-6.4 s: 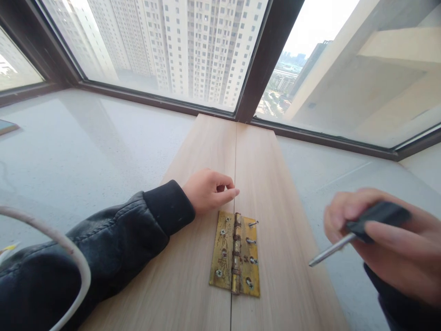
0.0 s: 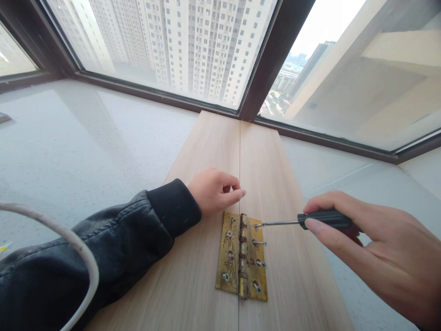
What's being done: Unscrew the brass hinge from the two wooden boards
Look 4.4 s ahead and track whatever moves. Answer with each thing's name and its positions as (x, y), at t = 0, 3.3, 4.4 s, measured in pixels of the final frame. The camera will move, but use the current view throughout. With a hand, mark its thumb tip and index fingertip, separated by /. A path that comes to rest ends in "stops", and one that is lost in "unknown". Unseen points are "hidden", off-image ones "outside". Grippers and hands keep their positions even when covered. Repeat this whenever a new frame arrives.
black-handled screwdriver: (314, 221) (304, 271) (300, 289)
right hand: (308, 220)/(307, 218) (288, 284)/(289, 262) (320, 292)/(303, 306)

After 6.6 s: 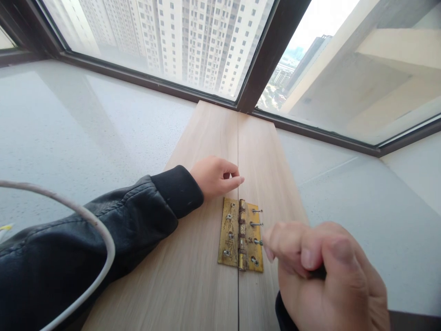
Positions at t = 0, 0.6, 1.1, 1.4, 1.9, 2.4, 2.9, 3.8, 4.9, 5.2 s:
black-handled screwdriver: (307, 265) (292, 250) (292, 249) (297, 254) (305, 266) (304, 251) (305, 252) (305, 249) (365, 271) (346, 298)
right hand: (340, 234)/(312, 276) (322, 261)/(300, 235) (345, 236)/(292, 239) (359, 264)/(302, 247) (356, 233)/(302, 262) (383, 264)/(323, 233) (350, 267)/(307, 249) (378, 239)/(297, 234) outside/(375, 276) (385, 286)/(337, 310)

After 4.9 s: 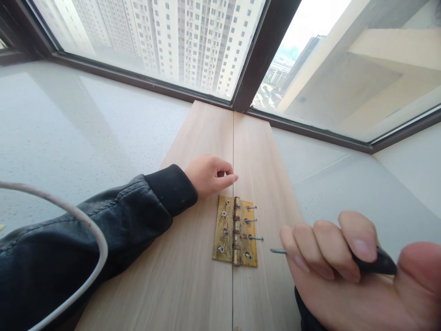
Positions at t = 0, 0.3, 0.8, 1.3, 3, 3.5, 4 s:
black-handled screwdriver: (348, 259) (329, 285) (287, 279) (297, 290) (287, 276) (290, 284) (294, 292)
right hand: outside/(357, 263) (362, 270)/(322, 297) (338, 320)/(288, 267) (329, 309)/(289, 295) (329, 314)/(301, 261) unknown

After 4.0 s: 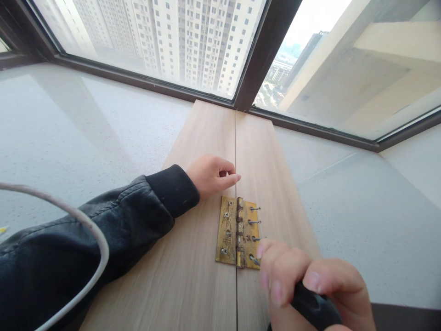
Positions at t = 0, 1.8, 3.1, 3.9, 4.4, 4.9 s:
black-handled screwdriver: (302, 299) hidden (313, 295) (319, 289) (308, 291) (306, 292)

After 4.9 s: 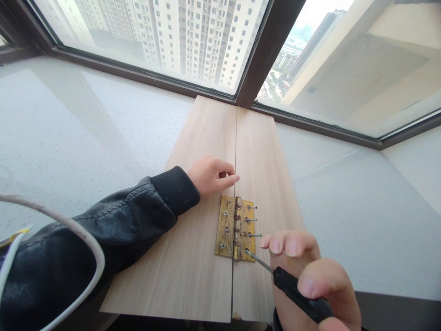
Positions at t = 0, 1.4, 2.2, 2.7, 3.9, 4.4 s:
black-handled screwdriver: (289, 285) (310, 212) (241, 191) (240, 194) (239, 196) (240, 200)
left hand: (239, 178)/(229, 185) (238, 178)/(230, 185) (234, 180)/(233, 186) (239, 177)/(234, 186) (239, 177)/(233, 186) (238, 172)/(238, 179)
right hand: outside/(307, 297) (358, 214)/(333, 195) (254, 190)/(245, 178) (248, 198)/(241, 183) (249, 202)/(243, 186) (246, 206)/(242, 194)

